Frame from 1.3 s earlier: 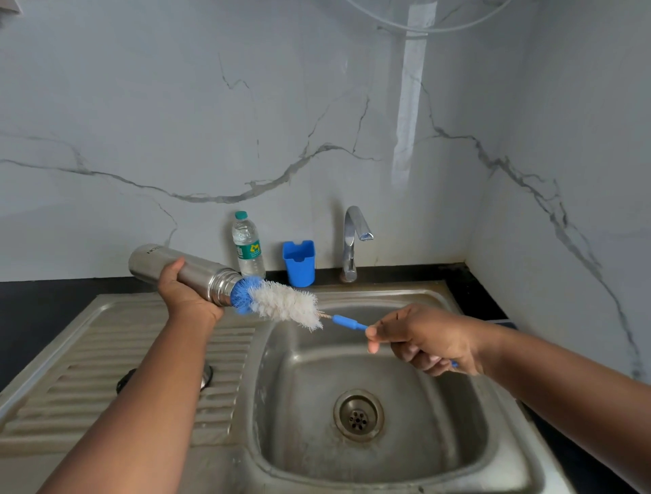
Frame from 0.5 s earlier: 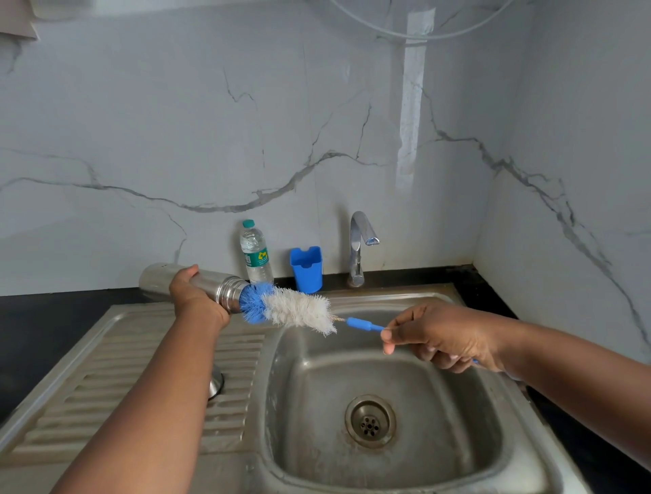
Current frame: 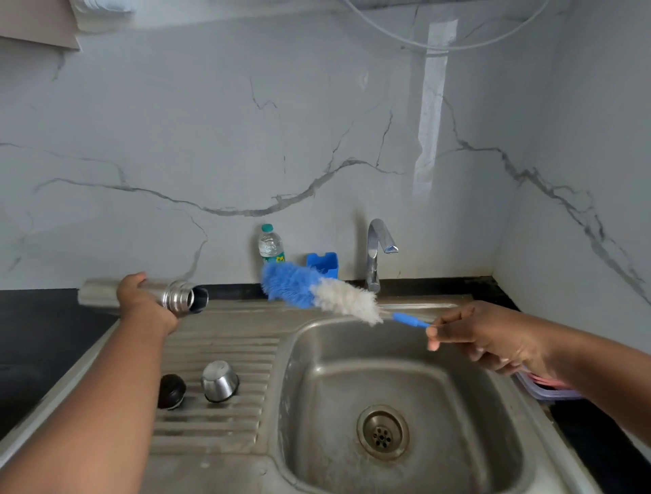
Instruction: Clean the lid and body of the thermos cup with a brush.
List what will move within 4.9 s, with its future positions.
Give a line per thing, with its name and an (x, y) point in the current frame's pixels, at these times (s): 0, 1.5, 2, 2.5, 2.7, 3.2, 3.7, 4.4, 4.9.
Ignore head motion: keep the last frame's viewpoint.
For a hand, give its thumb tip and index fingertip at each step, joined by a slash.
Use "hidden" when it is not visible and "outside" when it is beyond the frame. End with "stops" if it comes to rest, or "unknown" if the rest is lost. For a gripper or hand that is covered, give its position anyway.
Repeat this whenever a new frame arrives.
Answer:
stainless steel thermos body: (140, 296) (224, 272) (224, 276) (226, 273) (222, 274) (227, 280) (231, 276) (230, 279) (251, 288)
blue and white bottle brush: (372, 311) (358, 309) (366, 320) (378, 334) (386, 331) (372, 332) (376, 338) (386, 341) (379, 343)
left hand: (152, 271)/(163, 275) (225, 249)/(247, 255) (209, 251)/(232, 256) (211, 252)/(234, 256) (202, 246)/(235, 255) (211, 248)/(244, 264) (206, 251)/(241, 257) (207, 253)/(243, 259) (242, 264)/(264, 269)
right hand: (427, 335)/(431, 353) (439, 330)/(418, 310) (433, 349)/(411, 352) (454, 391)/(432, 371) (453, 387)/(437, 361) (443, 376)/(424, 349) (449, 388)/(429, 363) (459, 399)/(437, 368) (450, 400)/(434, 376)

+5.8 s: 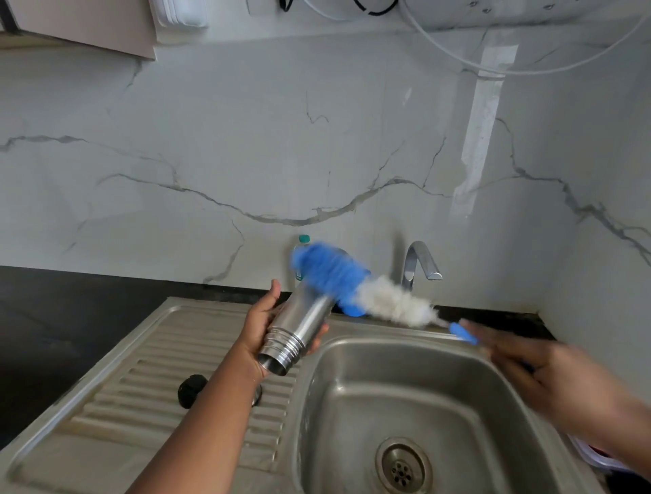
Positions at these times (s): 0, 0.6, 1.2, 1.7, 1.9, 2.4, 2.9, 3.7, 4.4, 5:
stainless steel thermos body: (302, 316) (304, 310) (305, 312) (307, 314) (309, 311) (309, 315) (290, 311) (283, 310) (320, 303) (346, 310)
blue and white bottle brush: (426, 317) (435, 309) (430, 346) (443, 326) (425, 375) (434, 343) (423, 327) (387, 354) (468, 339) (494, 329)
left hand: (286, 282)/(316, 309) (288, 282)/(325, 299) (296, 310)/(326, 309) (300, 293)/(335, 313) (299, 282)/(335, 306) (298, 291)/(331, 311) (281, 303)/(315, 308) (280, 301)/(309, 316) (319, 292)/(350, 296) (335, 273)/(382, 298)
right hand: (494, 347)/(475, 321) (511, 350)/(486, 318) (507, 387)/(482, 349) (520, 373)/(497, 339) (498, 407)/(467, 378) (501, 381)/(480, 347) (476, 377)/(461, 340) (439, 399)/(422, 372) (542, 381)/(517, 346) (558, 379)/(534, 349)

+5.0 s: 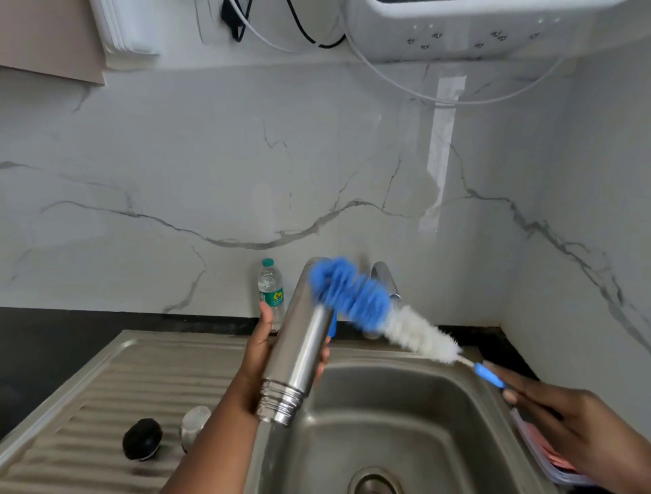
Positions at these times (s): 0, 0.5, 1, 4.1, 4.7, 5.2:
stainless steel thermos body: (300, 340) (289, 336) (310, 349) hidden (263, 337) (256, 323)
blue and white bottle brush: (448, 352) (428, 393) (450, 402) hidden (469, 386) (456, 350)
left hand: (286, 302)/(339, 324) (270, 293)/(299, 305) (305, 307)/(345, 328) unknown
right hand: (509, 401)/(485, 371) (493, 419)/(466, 386) (519, 438)/(490, 411) unknown

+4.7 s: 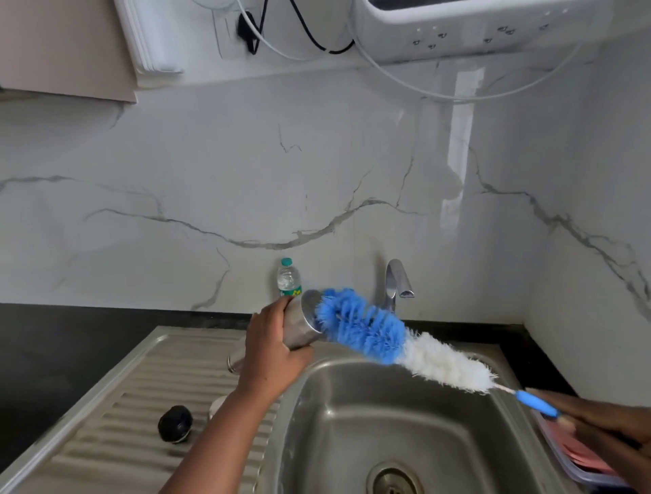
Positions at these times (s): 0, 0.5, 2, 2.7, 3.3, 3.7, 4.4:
stainless steel thermos body: (280, 331) (274, 318) (253, 340) (111, 375) (86, 390) (89, 388) (75, 390)
blue and white bottle brush: (482, 381) (459, 343) (365, 361) (167, 365) (113, 354) (107, 348) (105, 349)
left hand: (312, 349)/(295, 302) (302, 337)/(283, 288) (272, 354)/(256, 308) (139, 370)/(100, 336) (104, 389)/(67, 357) (104, 381)/(72, 353) (92, 369)/(41, 340)
right hand: (588, 436)/(563, 406) (532, 372)/(510, 350) (440, 407)/(415, 368) (238, 385)/(218, 364) (184, 358)/(157, 350) (172, 349)/(151, 340) (173, 352)/(148, 344)

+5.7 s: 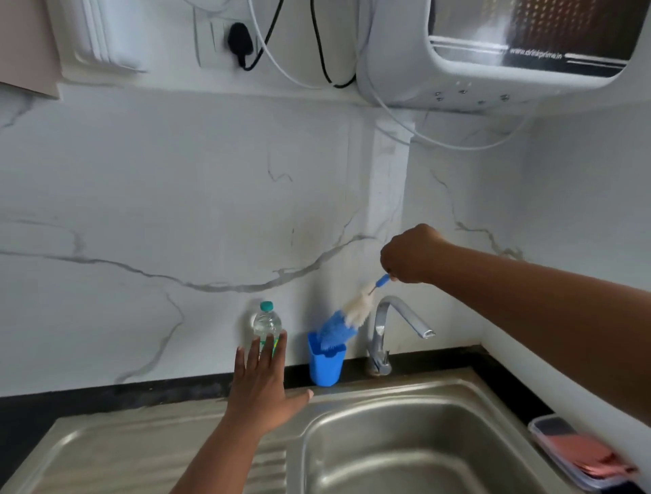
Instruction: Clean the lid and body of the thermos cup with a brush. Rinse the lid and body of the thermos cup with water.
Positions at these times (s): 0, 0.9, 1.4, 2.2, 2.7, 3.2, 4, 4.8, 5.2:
blue and white bottle brush: (367, 296) (326, 303) stops
steel cup-shaped thermos lid: outside outside outside outside outside outside (379, 438) (410, 401) (410, 401)
left hand: (310, 389)/(278, 325) (317, 400)/(282, 347) (327, 403)/(290, 349) (318, 409)/(280, 349) outside/(237, 418) outside/(233, 486) (409, 454)/(374, 418) (409, 391)/(417, 397) (405, 389)/(417, 395)
right hand: (397, 269)/(400, 268) (342, 268)/(343, 280) (339, 268)/(320, 264) (332, 297)/(315, 267) (320, 366)/(299, 328) (356, 443)/(334, 400) (423, 417)/(406, 383) (382, 353)/(380, 357) (383, 357)/(380, 361)

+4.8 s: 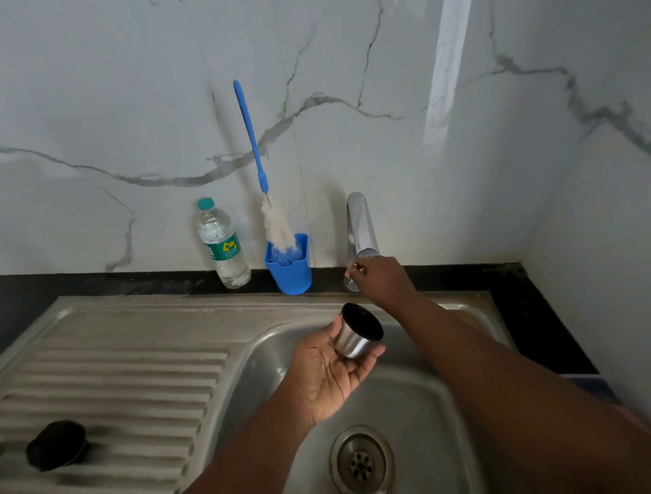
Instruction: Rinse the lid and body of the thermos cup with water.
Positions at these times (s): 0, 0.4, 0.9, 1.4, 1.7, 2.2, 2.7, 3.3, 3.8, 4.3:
steel cup-shaped thermos lid: (357, 330) (361, 329) (358, 328) (353, 347) (344, 357) (358, 370) (359, 370) (359, 374) (351, 354) (351, 345)
left hand: (347, 322)/(369, 326) (347, 317)/(374, 323) (341, 317)/(379, 327) (342, 336)/(366, 341) (334, 347)/(355, 350) (351, 350)/(380, 369) (355, 346)/(383, 397) (361, 345)/(376, 372) (348, 329)/(376, 352) (336, 320)/(379, 339)
right hand: (351, 266)/(352, 270) (351, 272)/(350, 276) (340, 282)/(341, 279) (354, 272)/(350, 268) (364, 326)/(353, 340) (346, 399)/(347, 392) (354, 374)/(362, 360) (366, 344)/(346, 362) (348, 388)/(338, 354) (352, 359)/(352, 325)

